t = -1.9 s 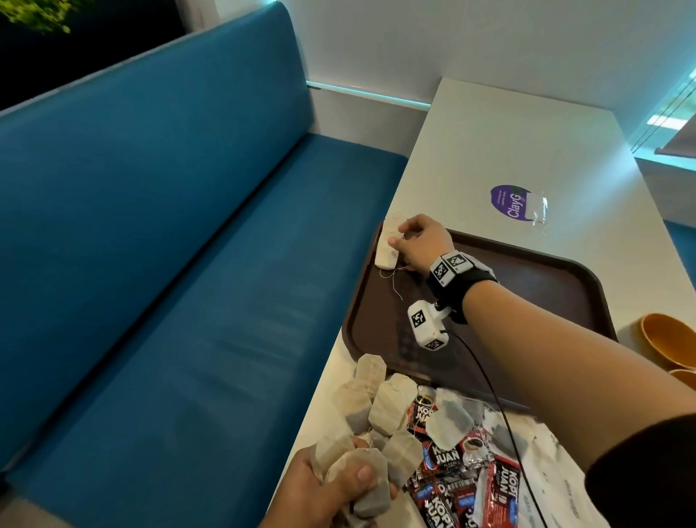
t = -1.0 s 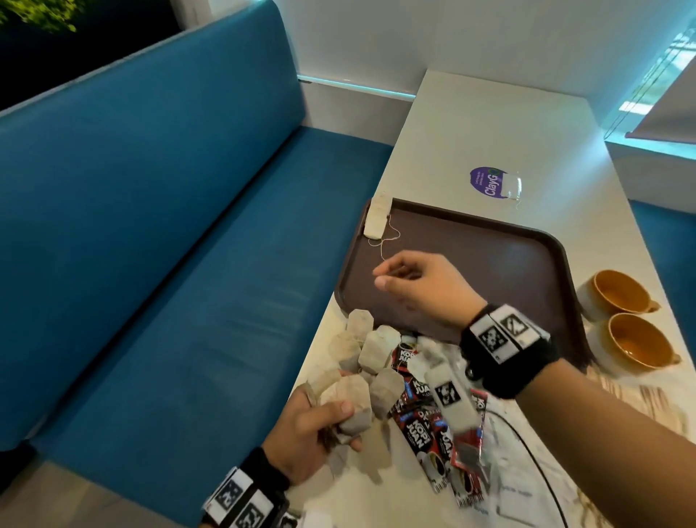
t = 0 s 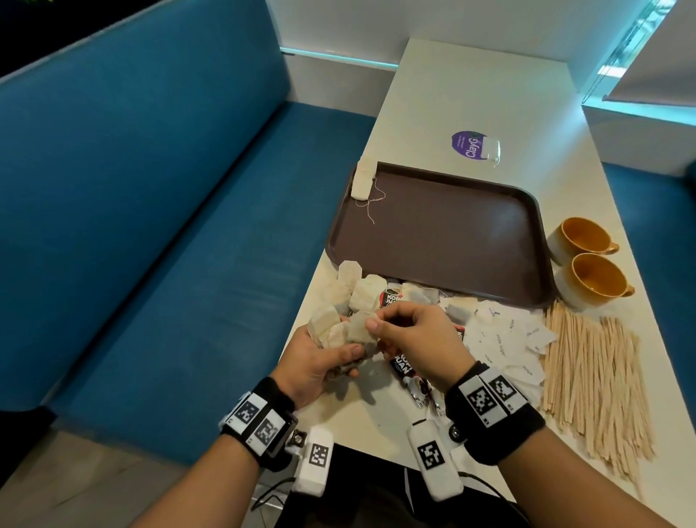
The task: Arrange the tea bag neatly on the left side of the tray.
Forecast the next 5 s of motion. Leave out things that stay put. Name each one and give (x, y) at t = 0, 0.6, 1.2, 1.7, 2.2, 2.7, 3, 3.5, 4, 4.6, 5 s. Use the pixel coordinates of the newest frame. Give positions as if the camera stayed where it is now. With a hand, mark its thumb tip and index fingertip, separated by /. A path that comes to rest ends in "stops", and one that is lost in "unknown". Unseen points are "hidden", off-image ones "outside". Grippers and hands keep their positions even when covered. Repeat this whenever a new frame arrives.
white tea bag: (361, 328) (379, 207) (359, 202) (356, 197) (357, 194) (357, 194) (357, 194) (357, 194) (357, 194) hidden hidden
white tea bag: hidden hidden hidden hidden hidden hidden (360, 328) (358, 318) (376, 264) (356, 209) (355, 205)
left hand: (364, 351)/(363, 318) (360, 341)/(360, 311) (361, 337)/(350, 316) (361, 337)/(350, 315) (358, 328)/(355, 306) (358, 334)/(358, 308) (356, 334)/(350, 319) (360, 340)/(355, 321) (345, 338)/(354, 313) (349, 327)/(353, 311) (349, 331)/(352, 316)
right hand: (370, 323)/(373, 328) (386, 202)/(390, 207) (364, 190)/(368, 194) (353, 201)/(362, 194) (370, 184)/(375, 181) (361, 288)/(366, 284) (365, 317)/(365, 320) (369, 325)/(374, 315) (387, 268)/(383, 258) (365, 207)/(360, 202) (357, 199)/(360, 191)

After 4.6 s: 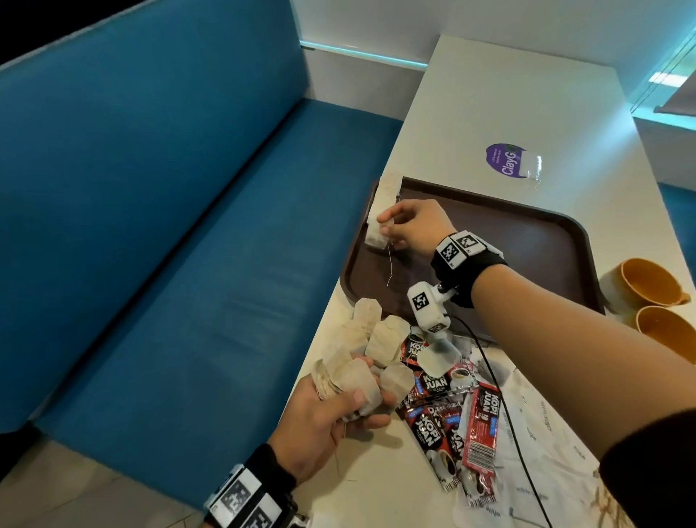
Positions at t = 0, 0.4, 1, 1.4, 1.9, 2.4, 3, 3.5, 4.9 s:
white tea bag: hidden hidden hidden hidden (381, 401) (385, 396) (420, 251) (371, 247) (377, 235)
left hand: (366, 391)/(370, 364) (364, 393)/(368, 367) (368, 392)/(376, 371) (368, 392)/(374, 370) (379, 419)/(386, 379) (387, 421)/(391, 382) (359, 382)/(377, 370) (365, 381)/(379, 367) (367, 396)/(383, 376)
right hand: (387, 233)/(383, 227) (378, 222)/(383, 212) (386, 220)/(387, 215) (394, 293)/(393, 283) (386, 395)/(384, 384) (401, 380)/(398, 385) (435, 243)/(434, 244) (378, 229)/(381, 234) (392, 274)/(392, 266)

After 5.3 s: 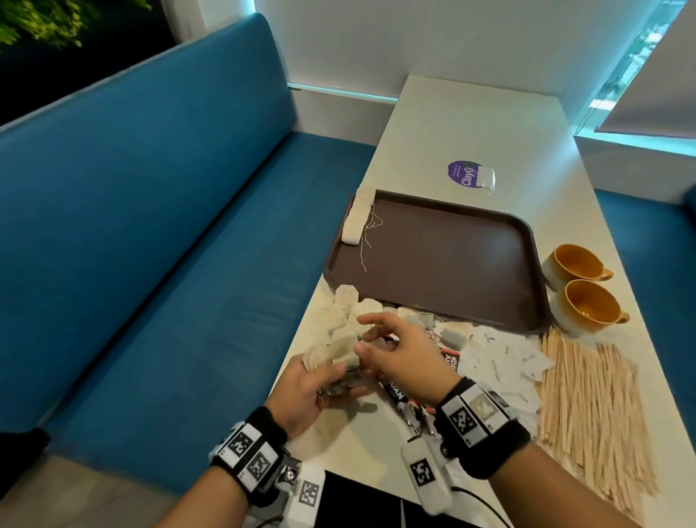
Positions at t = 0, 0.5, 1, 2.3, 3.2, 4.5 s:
white tea bag: (346, 349) (366, 359) (377, 339) (344, 249) (348, 240) (348, 240)
left hand: (348, 366)/(360, 348) (363, 379)/(365, 360) (346, 364)/(353, 340) (349, 365)/(352, 341) (347, 361)/(352, 338) (346, 358)/(349, 351)
right hand: (354, 346)/(356, 320) (382, 341)/(383, 344) (392, 325)/(392, 330) (349, 243)/(353, 242) (345, 245)/(348, 234) (366, 342)/(365, 347)

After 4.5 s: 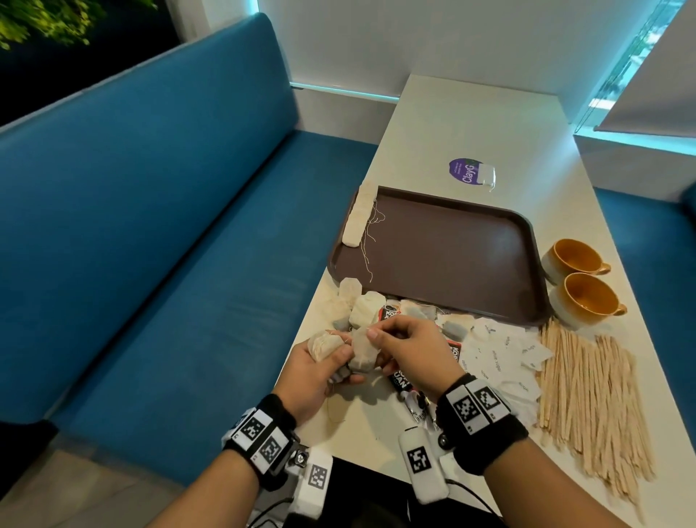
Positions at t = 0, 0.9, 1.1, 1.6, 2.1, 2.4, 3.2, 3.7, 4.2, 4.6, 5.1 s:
white tea bag: (363, 348) (379, 249) (370, 223) (351, 243) (349, 244) (350, 243) (350, 243) (350, 243) (350, 243) hidden hidden
white tea bag: hidden hidden hidden hidden hidden hidden (363, 339) (386, 317) (368, 246) (348, 252) (347, 253)
left hand: (352, 347)/(354, 341) (337, 355)/(355, 336) (342, 351)/(351, 331) (350, 345)/(353, 332) (351, 346)/(351, 332) (349, 343)/(350, 334) (357, 358)/(349, 346) (332, 367)/(356, 340) (343, 345)/(353, 340) stops
right hand: (371, 332)/(370, 337) (389, 240)/(389, 243) (378, 218)/(378, 222) (357, 230)/(359, 230) (346, 250)/(349, 239) (351, 234)/(353, 227) (369, 331)/(371, 337) (393, 309)/(392, 314) (373, 239)/(374, 245) (351, 240)/(355, 244) (345, 259)/(349, 247)

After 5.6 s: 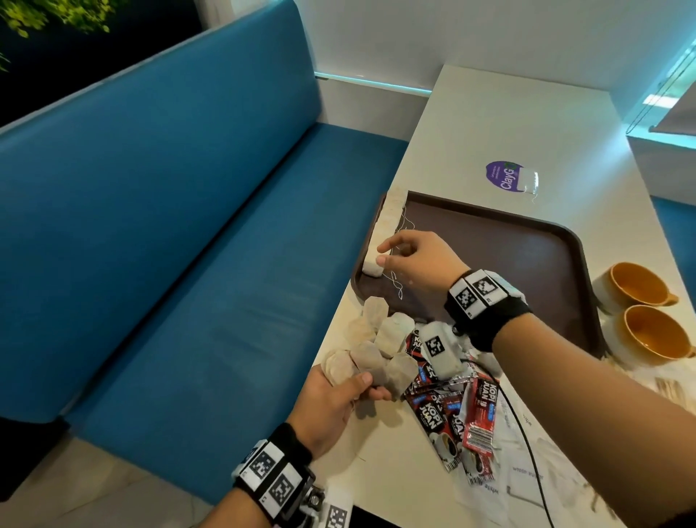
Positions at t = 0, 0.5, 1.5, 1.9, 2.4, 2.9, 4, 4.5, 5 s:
white tea bag: hidden (380, 366) (422, 300) (376, 268) (373, 271) (372, 272) (376, 275) (376, 275) hidden
white tea bag: hidden hidden hidden hidden hidden hidden (398, 375) (411, 290) (371, 276)
left hand: (369, 374)/(379, 370) (382, 378)/(381, 369) (364, 375)/(371, 361) (360, 363)/(365, 347) (362, 367)/(366, 348) (365, 378)/(375, 360) (380, 389)/(380, 363) (362, 372)/(371, 366) (364, 370)/(369, 352)
right hand: (376, 257)/(381, 254) (387, 372)/(395, 368) (433, 298)/(433, 300) (383, 258)/(387, 261) (379, 264)/(387, 248) (366, 279)/(372, 266) (403, 366)/(408, 368) (422, 282)/(422, 286) (379, 268)/(381, 269)

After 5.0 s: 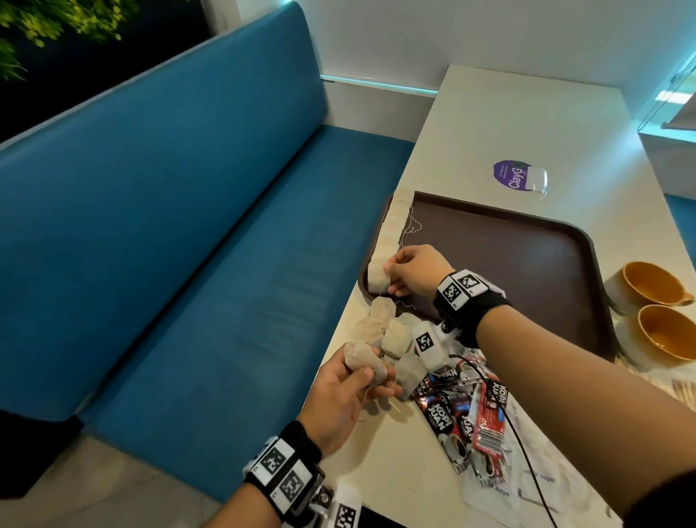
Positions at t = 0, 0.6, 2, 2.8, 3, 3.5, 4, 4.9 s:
white tea bag: hidden hidden (411, 359) (379, 273) stops
white tea bag: hidden hidden hidden (373, 361) (374, 361) (365, 340) (439, 362) (487, 337)
left hand: (372, 370)/(377, 352) (373, 369)/(377, 354) (384, 376)/(389, 369) (376, 369)/(379, 359) (375, 371)/(382, 363) (369, 355)/(374, 346) (434, 377)/(422, 354) (406, 336)/(403, 333)
right hand: (386, 268)/(389, 269) (377, 283)/(378, 273) (425, 347)/(427, 350) (385, 266)/(392, 263) (382, 273)/(387, 268) (389, 271)/(391, 268) (445, 353)/(444, 353) (496, 338)/(494, 327)

